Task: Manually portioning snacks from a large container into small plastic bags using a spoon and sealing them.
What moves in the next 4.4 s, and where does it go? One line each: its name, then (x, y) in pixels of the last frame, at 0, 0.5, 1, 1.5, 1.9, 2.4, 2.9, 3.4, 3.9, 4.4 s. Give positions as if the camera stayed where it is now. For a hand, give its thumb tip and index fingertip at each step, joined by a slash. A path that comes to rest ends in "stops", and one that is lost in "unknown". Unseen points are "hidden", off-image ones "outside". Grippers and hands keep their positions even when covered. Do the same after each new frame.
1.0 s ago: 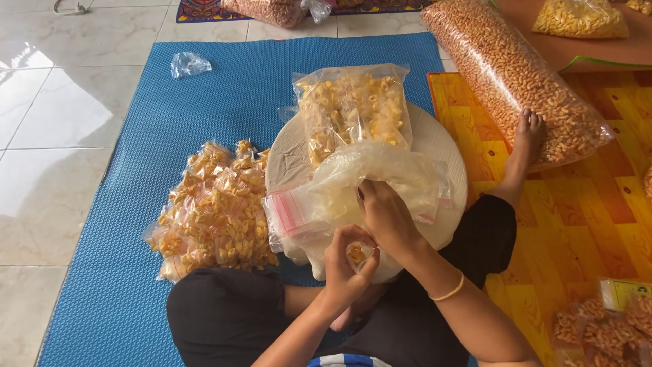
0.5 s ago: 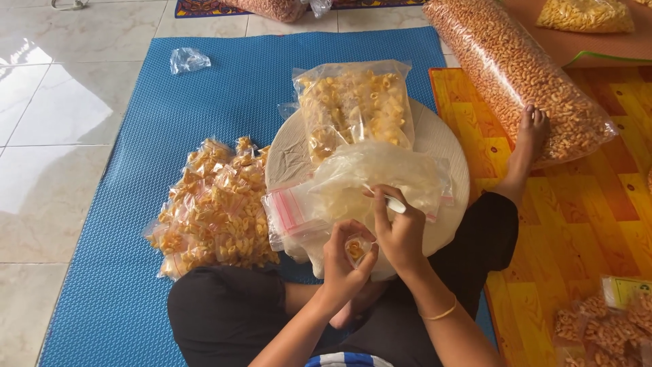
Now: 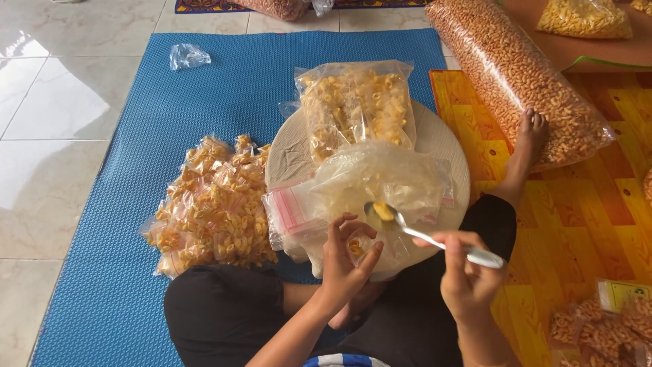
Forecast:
metal spoon with white handle: (428, 239) (411, 277) (473, 267) (401, 263) (402, 267) (406, 269) (414, 275) (477, 315) (478, 310) (423, 276)
small zip bag of yellow snacks: (358, 248) (363, 251) (361, 246) (369, 265) (372, 262) (371, 264) (372, 273) (163, 172) hidden hidden
left hand: (379, 246)/(355, 215) (385, 254)/(362, 218) (373, 232)/(369, 207) (361, 239)/(368, 207) (373, 253)/(372, 250) (363, 244)/(370, 248) (364, 263)/(370, 261) (146, 175)/(144, 169) (203, 200)/(197, 194) (159, 232)/(152, 229)
right hand: (445, 242)/(433, 241) (418, 306)/(408, 288) (518, 299)/(479, 288) (376, 252)/(376, 252) (375, 253)/(376, 248) (384, 252)/(378, 252) (387, 266)/(392, 268) (462, 295)/(462, 300) (464, 286)/(460, 291) (411, 266)/(405, 244)

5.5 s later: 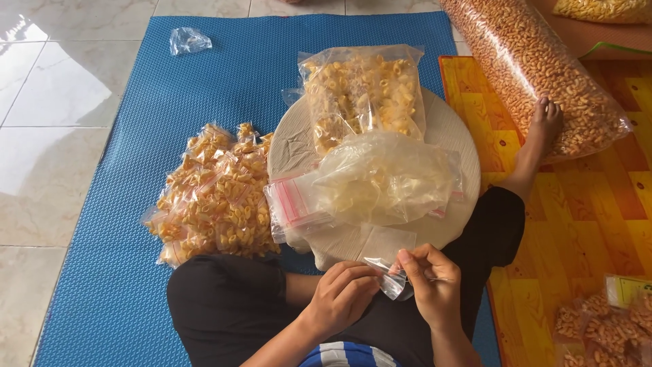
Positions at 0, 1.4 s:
left hand: (378, 286)/(377, 279) (379, 265)/(379, 259)
right hand: (403, 258)/(403, 268) (385, 266)/(388, 266)

